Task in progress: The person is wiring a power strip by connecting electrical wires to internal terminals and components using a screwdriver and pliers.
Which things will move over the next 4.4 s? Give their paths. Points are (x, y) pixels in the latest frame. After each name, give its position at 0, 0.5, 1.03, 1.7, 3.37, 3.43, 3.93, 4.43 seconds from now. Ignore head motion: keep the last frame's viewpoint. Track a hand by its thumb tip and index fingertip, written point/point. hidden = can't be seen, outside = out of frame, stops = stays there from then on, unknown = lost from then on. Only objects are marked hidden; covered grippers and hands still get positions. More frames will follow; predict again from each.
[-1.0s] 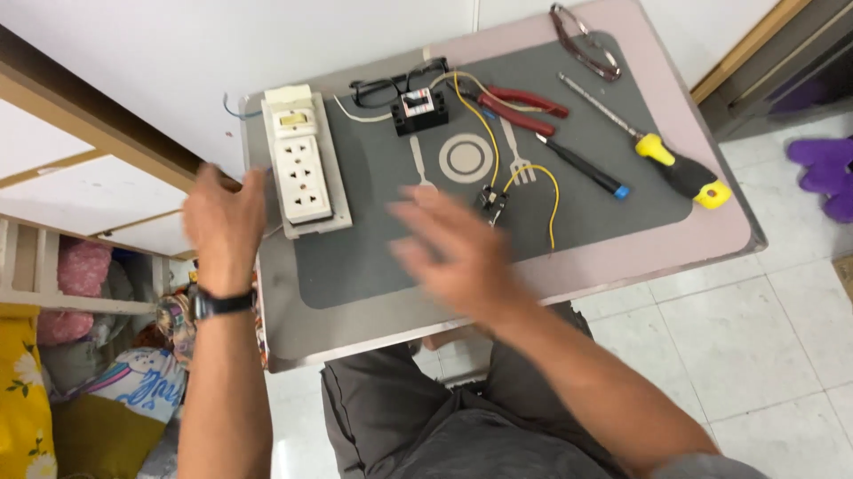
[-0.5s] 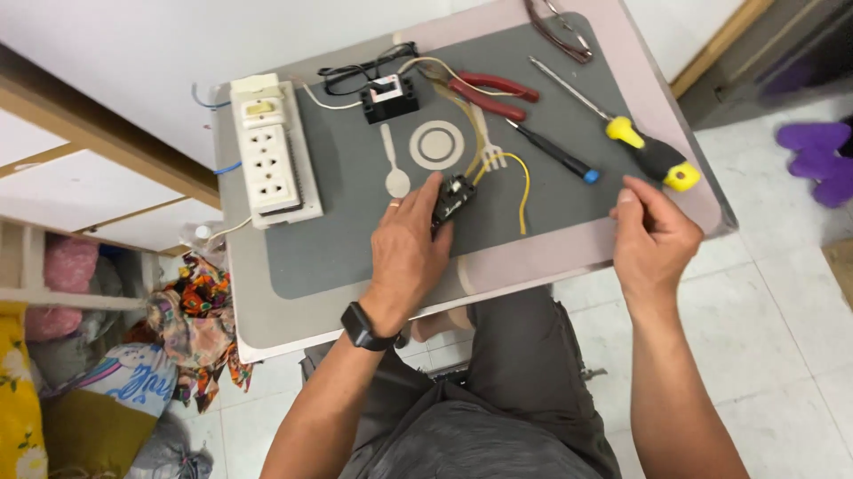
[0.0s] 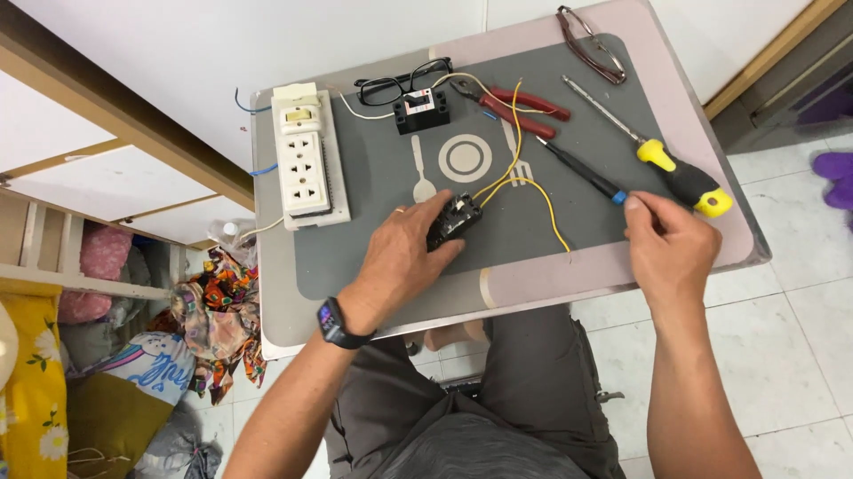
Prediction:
black-framed eyeglasses: (403, 81) (405, 79) (406, 72) (413, 73) (403, 54) (403, 58) (407, 65) (407, 65)
left hand: (456, 245)/(446, 192) (344, 86)/(373, 61) (346, 73)/(367, 79) (392, 86)/(394, 68) (375, 11)/(366, 53) (376, 16)/(361, 54) (369, 24)/(348, 57) (418, 130)/(412, 80)
right hand: (638, 205)/(628, 199) (637, 204)/(634, 196) (637, 203)/(632, 194) (634, 206)/(631, 195) (638, 204)/(634, 194) (638, 204)/(634, 194) (635, 240)/(628, 280) unknown

